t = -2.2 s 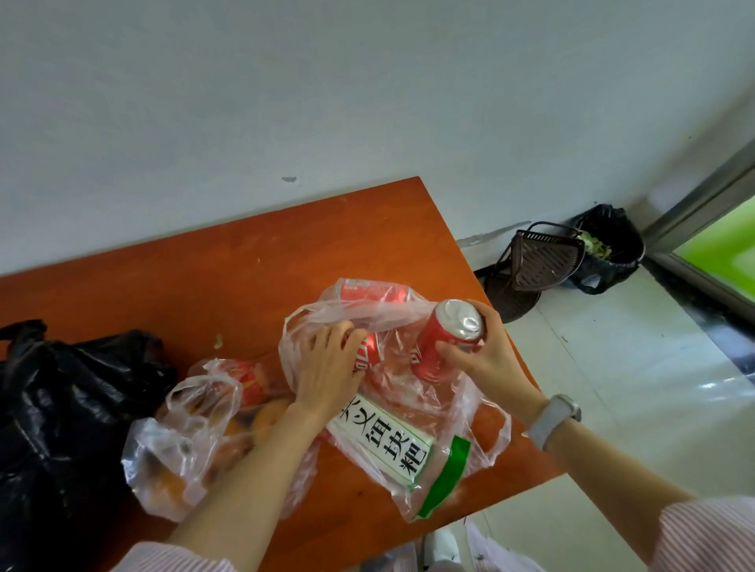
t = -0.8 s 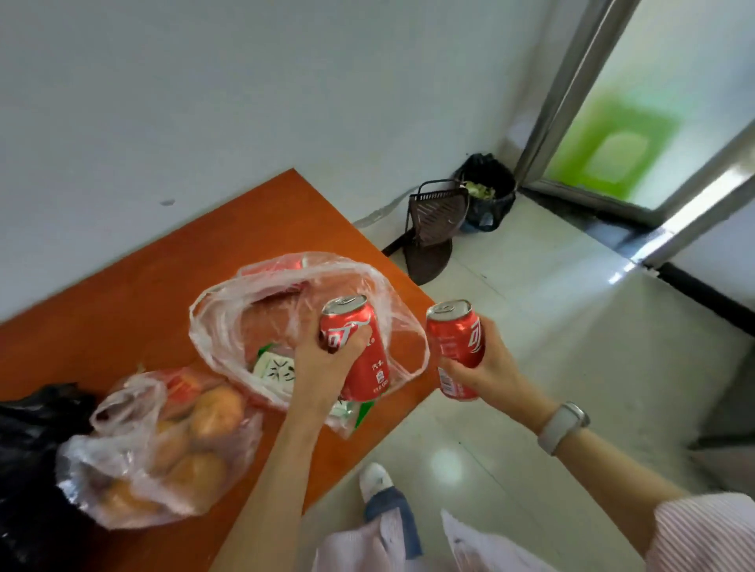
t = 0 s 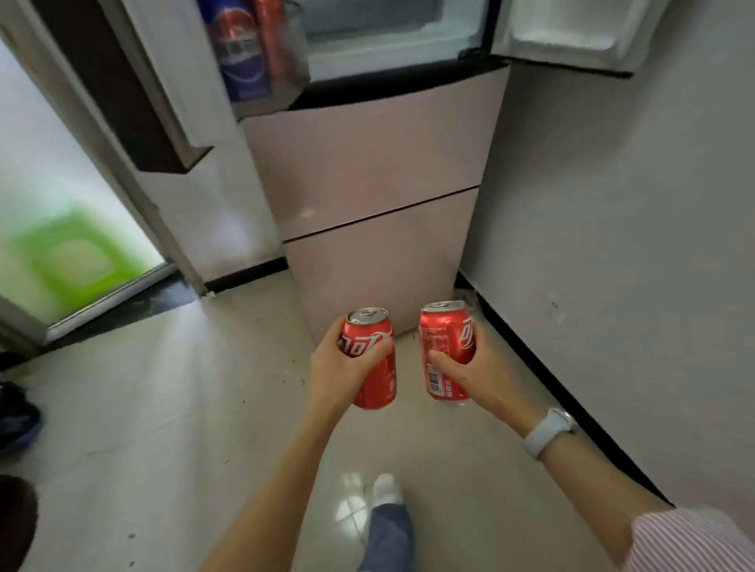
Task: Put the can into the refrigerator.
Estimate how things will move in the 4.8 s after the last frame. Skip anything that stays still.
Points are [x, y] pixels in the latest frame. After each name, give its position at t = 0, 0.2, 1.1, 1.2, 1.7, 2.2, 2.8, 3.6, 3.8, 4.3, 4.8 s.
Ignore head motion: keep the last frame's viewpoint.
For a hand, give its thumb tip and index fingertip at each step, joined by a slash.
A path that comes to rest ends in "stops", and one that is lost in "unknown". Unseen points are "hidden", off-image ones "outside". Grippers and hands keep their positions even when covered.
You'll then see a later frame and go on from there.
red cola can: [370, 359] [400, 264] outside outside outside outside outside outside stops
red cola can: [448, 350] [465, 261] outside outside outside outside outside outside stops
left hand: [393, 339]/[367, 315] [421, 244]/[399, 225] outside outside outside outside outside outside [9, 316]/outside outside unknown
right hand: [428, 351]/[447, 316] [448, 258]/[465, 230] outside outside outside outside outside outside [120, 204]/[22, 220] outside outside

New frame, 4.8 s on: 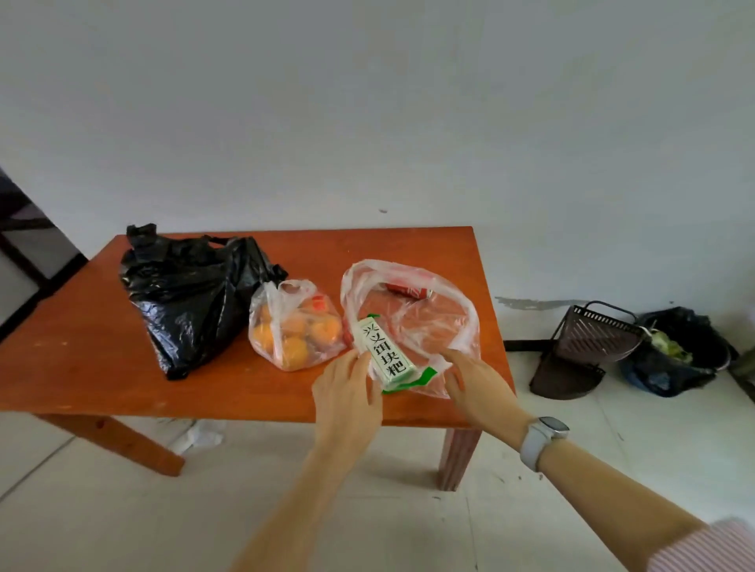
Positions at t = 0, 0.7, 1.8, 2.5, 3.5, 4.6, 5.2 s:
red cola can: [405, 288] [409, 277] [418, 243] [673, 564] hidden hidden hidden
left hand: [374, 381]/[365, 349] [396, 280]/[395, 264] [406, 243]/[408, 237] [620, 537]/[643, 481] unknown
right hand: [449, 368]/[439, 348] [422, 268]/[419, 257] [417, 242]/[436, 226] [651, 521]/[709, 524] unknown

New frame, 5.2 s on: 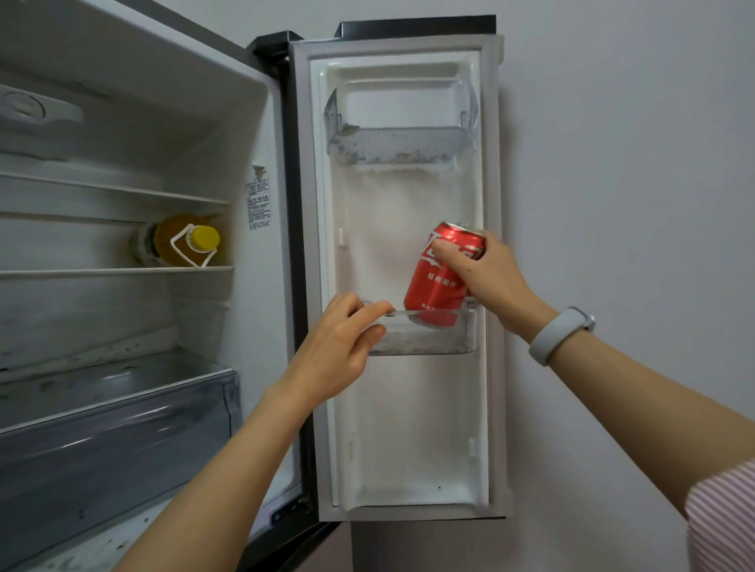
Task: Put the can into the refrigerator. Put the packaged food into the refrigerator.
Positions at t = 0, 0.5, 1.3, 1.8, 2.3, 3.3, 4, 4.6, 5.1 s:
red cola can: [444, 275] [432, 290] [443, 291] hidden hidden hidden hidden hidden hidden
left hand: [380, 324]/[389, 305] [381, 332]/[367, 293] [342, 352]/[328, 311] outside unknown
right hand: [431, 242]/[446, 230] [409, 271]/[427, 251] [410, 317]/[407, 285] outside unknown

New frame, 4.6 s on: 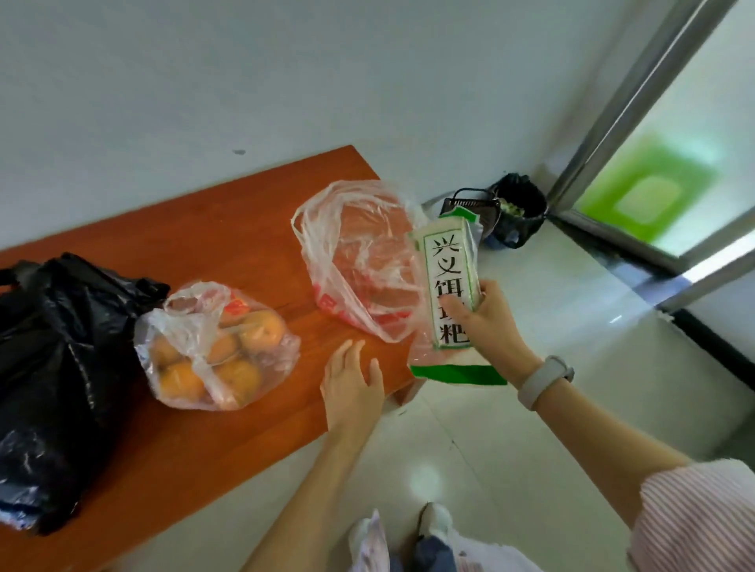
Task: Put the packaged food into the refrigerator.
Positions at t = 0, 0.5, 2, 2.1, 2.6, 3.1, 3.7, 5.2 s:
white and green food packet: [451, 295] outside hidden hidden hidden hidden hidden hidden
left hand: [370, 357]/[357, 337] [746, 504]/[733, 463] unknown
right hand: [439, 295]/[461, 284] outside unknown

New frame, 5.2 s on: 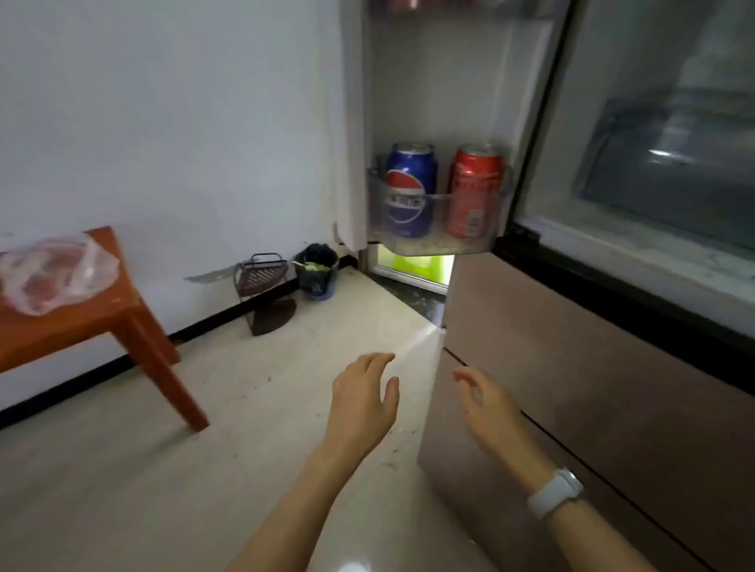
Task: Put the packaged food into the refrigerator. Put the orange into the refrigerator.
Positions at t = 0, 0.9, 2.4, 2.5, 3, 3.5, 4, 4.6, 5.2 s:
orange: hidden hidden outside outside outside outside outside outside [43, 375]
left hand: [401, 371]/[399, 349] outside outside outside outside outside outside outside outside/[16, 338]
right hand: [465, 376]/[455, 367] outside outside outside outside outside outside outside [13, 370]/[63, 358]

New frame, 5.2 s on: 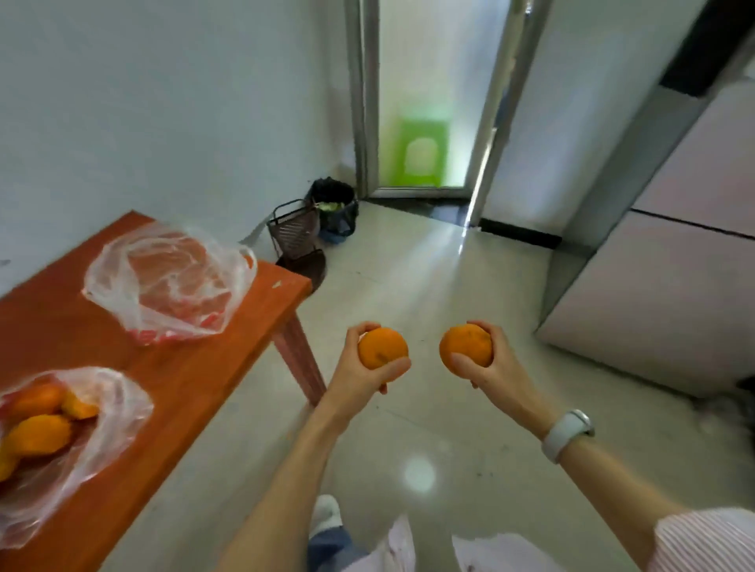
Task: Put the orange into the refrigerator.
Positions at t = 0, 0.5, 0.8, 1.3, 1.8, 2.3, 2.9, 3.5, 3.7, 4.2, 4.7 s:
orange: [382, 349] outside outside outside outside outside outside outside outside hidden hidden
orange: [466, 349] outside outside outside outside outside outside outside outside hidden hidden
left hand: [420, 364]/[393, 328] outside outside outside outside outside outside outside outside [736, 410]/[692, 405] [525, 566]/[481, 569]
right hand: [451, 354]/[474, 322] outside outside outside outside outside outside outside outside [753, 351]/[711, 342] [537, 452]/[507, 452]

